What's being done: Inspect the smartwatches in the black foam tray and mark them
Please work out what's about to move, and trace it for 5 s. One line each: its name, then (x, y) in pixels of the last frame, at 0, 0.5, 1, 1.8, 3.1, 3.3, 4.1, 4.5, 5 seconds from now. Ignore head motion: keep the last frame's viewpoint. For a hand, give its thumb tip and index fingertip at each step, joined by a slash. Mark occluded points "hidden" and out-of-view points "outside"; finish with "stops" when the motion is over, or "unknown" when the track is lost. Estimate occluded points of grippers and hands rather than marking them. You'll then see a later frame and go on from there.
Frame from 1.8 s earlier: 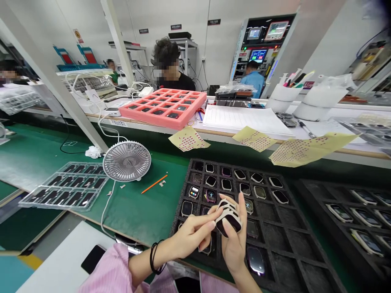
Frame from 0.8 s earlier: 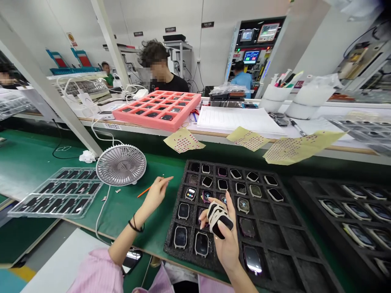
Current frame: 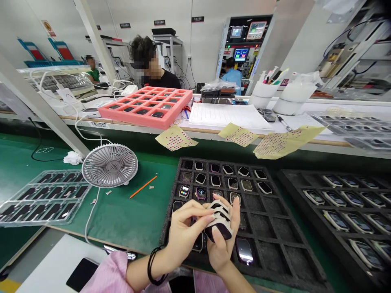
stack of silver smartwatches: (220, 220) (224, 217) (230, 204) (223, 192) (234, 189) stops
left hand: (214, 217)/(216, 215) (214, 214)/(221, 220) (225, 229)/(228, 193) (226, 200)/(228, 184) (219, 182)/(220, 176) (218, 185)/(221, 174) (216, 181)/(216, 170) stops
right hand: (218, 224)/(237, 198) (220, 219)/(238, 196) (226, 203)/(240, 181) (226, 189)/(219, 176) (230, 185)/(226, 181) stops

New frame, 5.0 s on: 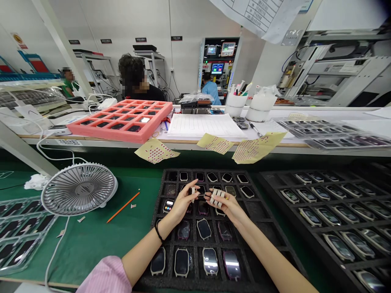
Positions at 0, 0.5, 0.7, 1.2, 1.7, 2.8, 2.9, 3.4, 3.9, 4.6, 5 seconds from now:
orange stick tool: (123, 208) (123, 208) (123, 208) (123, 208) (123, 208) (123, 208) (123, 208) (123, 208) (128, 203) (133, 194) (153, 200)
stack of silver smartwatches: (218, 199) (232, 189) (247, 192) (272, 207) (270, 212) (257, 206) (258, 204) hidden hidden hidden hidden
silver smartwatch: (193, 193) (200, 195) (218, 204) (240, 202) (241, 202) (256, 229) (266, 232) hidden hidden hidden hidden
silver smartwatch: (184, 177) (184, 177) (184, 177) (184, 177) (184, 177) (184, 177) (184, 177) (184, 177) (184, 177) (183, 172) (167, 185)
left hand: (198, 194)/(198, 180) (205, 200)/(206, 184) (223, 211)/(228, 196) (247, 209)/(249, 199) (246, 210)/(248, 197) (267, 245)/(264, 224) (277, 249)/(270, 228) (259, 239)/(259, 229) (128, 205)/(129, 200) (132, 196)/(135, 198) (152, 201)/(157, 209)
right hand: (213, 196)/(210, 190) (229, 186)/(227, 180) (243, 190)/(242, 183) (265, 205)/(262, 196) (263, 210)/(258, 199) (249, 202)/(244, 194) (251, 201)/(246, 193) (256, 208)/(249, 207) (189, 182)/(188, 180) (179, 175)/(182, 170) (162, 178)/(161, 179)

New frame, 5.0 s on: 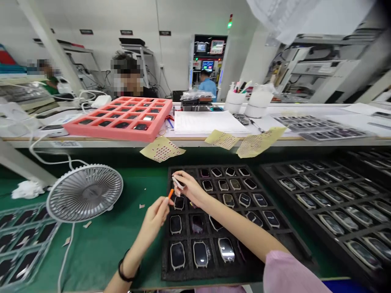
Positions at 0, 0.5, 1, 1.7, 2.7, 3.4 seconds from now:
orange stick tool: (168, 199) (173, 202) (172, 203) (156, 206) (137, 212) (181, 201)
silver smartwatch: (178, 182) (182, 192) (180, 197) (173, 199) (189, 175) (189, 175)
purple smartwatch: (205, 173) (205, 173) (205, 173) (205, 173) (205, 170) (190, 188)
left hand: (169, 199)/(172, 207) (175, 202)/(179, 212) (176, 202)/(179, 215) (168, 198)/(167, 208) (140, 213)/(141, 218) (184, 199)/(187, 205)
right hand: (174, 175)/(172, 177) (176, 181)/(178, 186) (174, 185)/(178, 194) (170, 192)/(171, 191) (200, 170)/(198, 169) (184, 182)/(183, 184)

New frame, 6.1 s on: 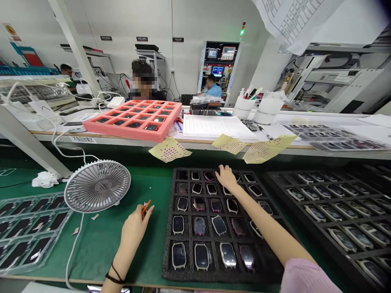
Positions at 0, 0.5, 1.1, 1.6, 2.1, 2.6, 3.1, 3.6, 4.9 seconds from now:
orange stick tool: (145, 209) (189, 205) (193, 204) (191, 205) (153, 206) (141, 212) (156, 202) (197, 201) (192, 203)
silver smartwatch: (221, 175) (211, 183) (200, 198) (200, 199) (219, 169) (224, 175) stops
silver smartwatch: (236, 177) (236, 177) (236, 177) (236, 177) (236, 177) (236, 176) (235, 174) (213, 187) (201, 202)
left hand: (150, 208)/(147, 213) (187, 206)/(193, 211) (194, 203)/(196, 216) (191, 201)/(192, 216) (161, 204)/(155, 215) (145, 211)/(143, 220) (158, 202)/(161, 201) (197, 203)/(201, 213) (201, 200)/(197, 213)
right hand: (217, 172)/(218, 169) (208, 173)/(206, 176) (193, 187)/(197, 193) (195, 188)/(196, 192) (215, 165)/(216, 167) (236, 173)/(237, 169) (231, 173)/(234, 168) (210, 178)/(208, 180) (201, 192)/(198, 194)

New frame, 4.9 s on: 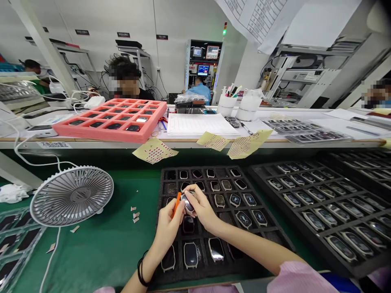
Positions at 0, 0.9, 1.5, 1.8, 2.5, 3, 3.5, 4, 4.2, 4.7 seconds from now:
orange stick tool: (177, 204) (126, 216) (131, 215) (132, 217) (134, 217) (135, 218) (140, 222) (146, 220) (177, 214) (189, 210)
silver smartwatch: (187, 202) (222, 173) stops
silver smartwatch: (235, 172) (235, 172) (235, 172) (235, 172) (235, 172) (235, 172) (235, 172) (232, 170) (215, 185) (195, 204)
left hand: (186, 200)/(183, 214) (132, 215)/(129, 222) (138, 211)/(136, 216) (139, 213)/(137, 216) (141, 213)/(140, 218) (142, 215)/(141, 221) (147, 218)/(146, 222) (151, 218)/(155, 216) (177, 217)/(183, 212) (190, 211)/(192, 224)
right hand: (185, 192)/(183, 194) (234, 187)/(230, 186) (249, 200)/(247, 197) (253, 206)/(250, 204) (273, 227)/(267, 223) (252, 231)/(249, 234) (240, 174)/(238, 176) (227, 166)/(233, 170) (213, 175)/(213, 179) (191, 192)/(193, 199)

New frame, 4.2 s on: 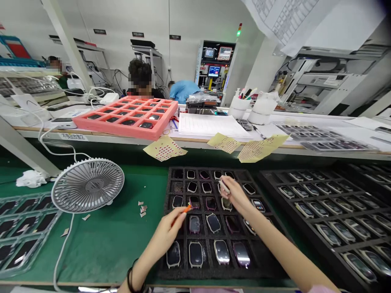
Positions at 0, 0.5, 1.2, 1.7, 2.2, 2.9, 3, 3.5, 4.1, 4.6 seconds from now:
orange stick tool: (185, 212) (197, 209) (190, 205) (151, 208) (143, 213) (182, 206) (206, 214) (210, 215) (192, 212) (136, 210)
silver smartwatch: (224, 187) (205, 203) (201, 206) (240, 171) (242, 176) stops
silver smartwatch: (249, 188) (249, 188) (249, 188) (248, 187) (246, 187) (234, 193) (225, 202) (218, 209) (211, 210) (247, 186)
left hand: (185, 215)/(190, 211) (199, 210)/(200, 224) (200, 206)/(198, 217) (160, 207)/(156, 217) (151, 210)/(147, 221) (183, 210)/(185, 219) (202, 215)/(205, 227) (210, 215)/(211, 231) (198, 208)/(196, 221) (144, 208)/(140, 214)
right hand: (222, 176)/(221, 181) (200, 191)/(202, 199) (197, 196)/(196, 198) (235, 167)/(238, 170) (242, 181)/(247, 184) (233, 183)/(232, 185) (222, 188)/(219, 191) (211, 194)/(211, 199) (211, 191)/(211, 194) (242, 180)/(245, 185)

